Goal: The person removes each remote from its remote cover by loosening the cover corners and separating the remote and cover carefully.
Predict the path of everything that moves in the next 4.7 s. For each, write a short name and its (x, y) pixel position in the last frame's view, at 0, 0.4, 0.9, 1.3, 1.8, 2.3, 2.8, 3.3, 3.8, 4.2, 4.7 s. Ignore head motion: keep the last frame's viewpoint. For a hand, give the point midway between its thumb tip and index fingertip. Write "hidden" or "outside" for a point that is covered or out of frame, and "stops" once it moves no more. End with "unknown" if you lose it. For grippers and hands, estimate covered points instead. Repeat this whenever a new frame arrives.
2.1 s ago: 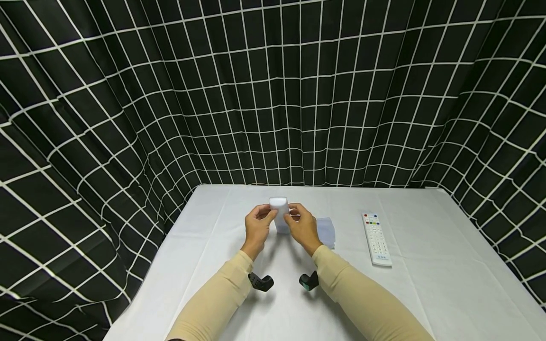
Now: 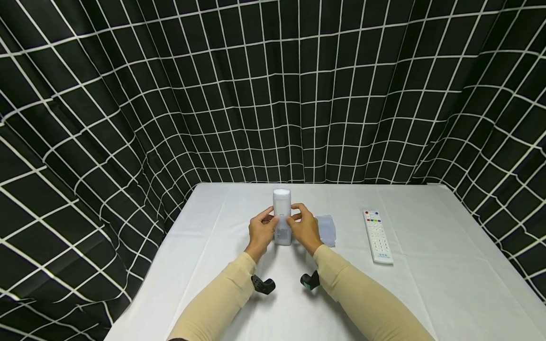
white remote control: (282, 218) (282, 219) (282, 221) (283, 221) (282, 222) (282, 226) (283, 230) (282, 234) stops
translucent silicone remote cover: (282, 221) (282, 222) (282, 223) (283, 223) (282, 224) (282, 227) (283, 232) (282, 236) stops
left hand: (281, 212) (280, 212) (281, 213) (281, 214) (281, 218) (281, 226) (282, 229) (282, 234) stops
right hand: (294, 212) (294, 212) (294, 213) (295, 215) (295, 220) (295, 225) (294, 229) (294, 233) stops

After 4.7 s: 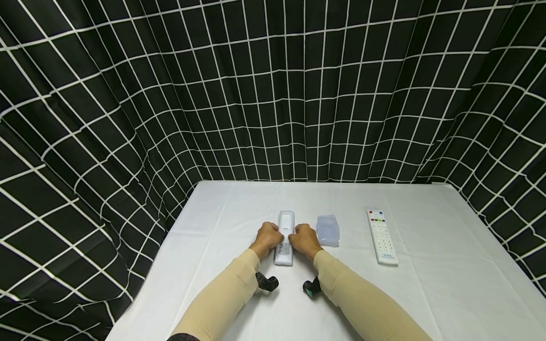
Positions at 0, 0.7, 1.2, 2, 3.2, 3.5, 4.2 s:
white remote control: (286, 237) (286, 232) (288, 230) (288, 226) stops
translucent silicone remote cover: (286, 239) (286, 234) (288, 232) (288, 228) stops
left hand: (284, 234) (287, 225) (289, 217) (289, 206) (285, 199) (286, 199) (290, 201)
right hand: (297, 236) (299, 225) (298, 218) (297, 203) (296, 197) (295, 197) (297, 201)

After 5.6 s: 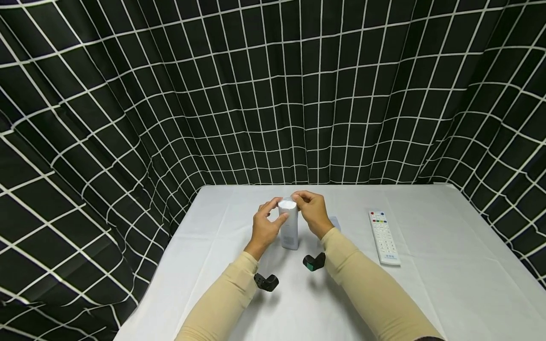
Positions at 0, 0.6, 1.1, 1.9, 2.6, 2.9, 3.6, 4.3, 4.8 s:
left hand: (290, 206) (291, 204) (289, 200) (284, 198) (283, 199) (284, 200) (285, 209) (283, 218) (284, 226)
right hand: (298, 196) (300, 199) (299, 201) (298, 202) (297, 203) (297, 203) (296, 205) stops

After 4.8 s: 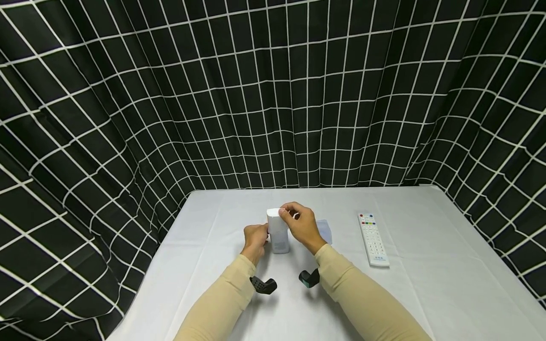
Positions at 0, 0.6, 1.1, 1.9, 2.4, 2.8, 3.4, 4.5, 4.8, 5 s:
translucent silicone remote cover: (279, 239) (279, 243) (280, 243) (281, 244) (281, 245) (281, 245) (282, 245) (277, 216) (274, 211) (274, 208)
left hand: (274, 230) (273, 233) (272, 237) (277, 240) (273, 244) (272, 244) (279, 236) (278, 222) (275, 217) (275, 215)
right hand: (286, 211) (285, 211) (286, 213) (286, 214) (285, 214) (285, 214) (285, 213) (290, 219) stops

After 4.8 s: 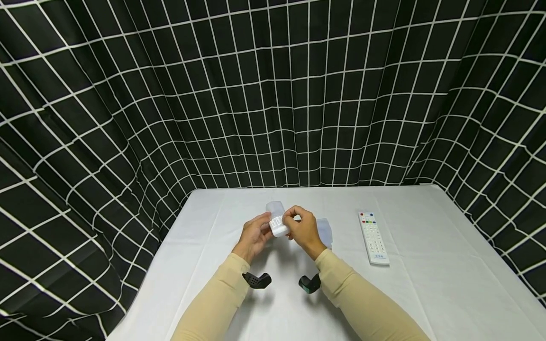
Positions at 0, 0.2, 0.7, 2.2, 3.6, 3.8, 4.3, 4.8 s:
white remote control: (278, 224) (278, 224) (280, 226) (284, 230) (285, 233) stops
left hand: (276, 215) (276, 213) (278, 211) (276, 204) stops
right hand: (289, 219) (288, 220) (289, 218) (293, 220) (294, 227) stops

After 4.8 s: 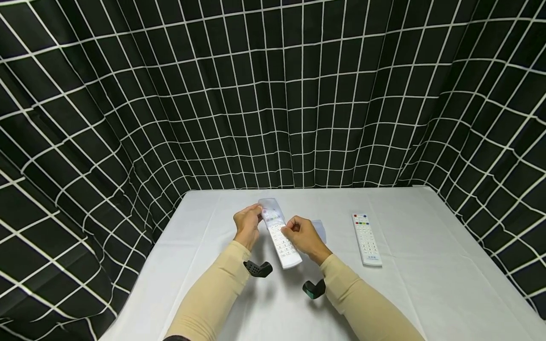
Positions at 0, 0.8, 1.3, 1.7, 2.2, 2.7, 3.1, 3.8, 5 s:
white remote control: (280, 236) (279, 237) (280, 238) (279, 238) (280, 240) (280, 243) (279, 239) (279, 224) (274, 224)
translucent silicone remote cover: (270, 211) (266, 204) (264, 201) (262, 202) (262, 201) (255, 203) (252, 205) (248, 217) (243, 230)
left hand: (267, 206) (262, 201) (261, 200) (259, 199) (259, 199) (253, 201) (251, 203) (248, 210) (242, 222)
right hand: (290, 231) (289, 233) (289, 232) (288, 234) (289, 235) (289, 237) (288, 234) (289, 218) (284, 218)

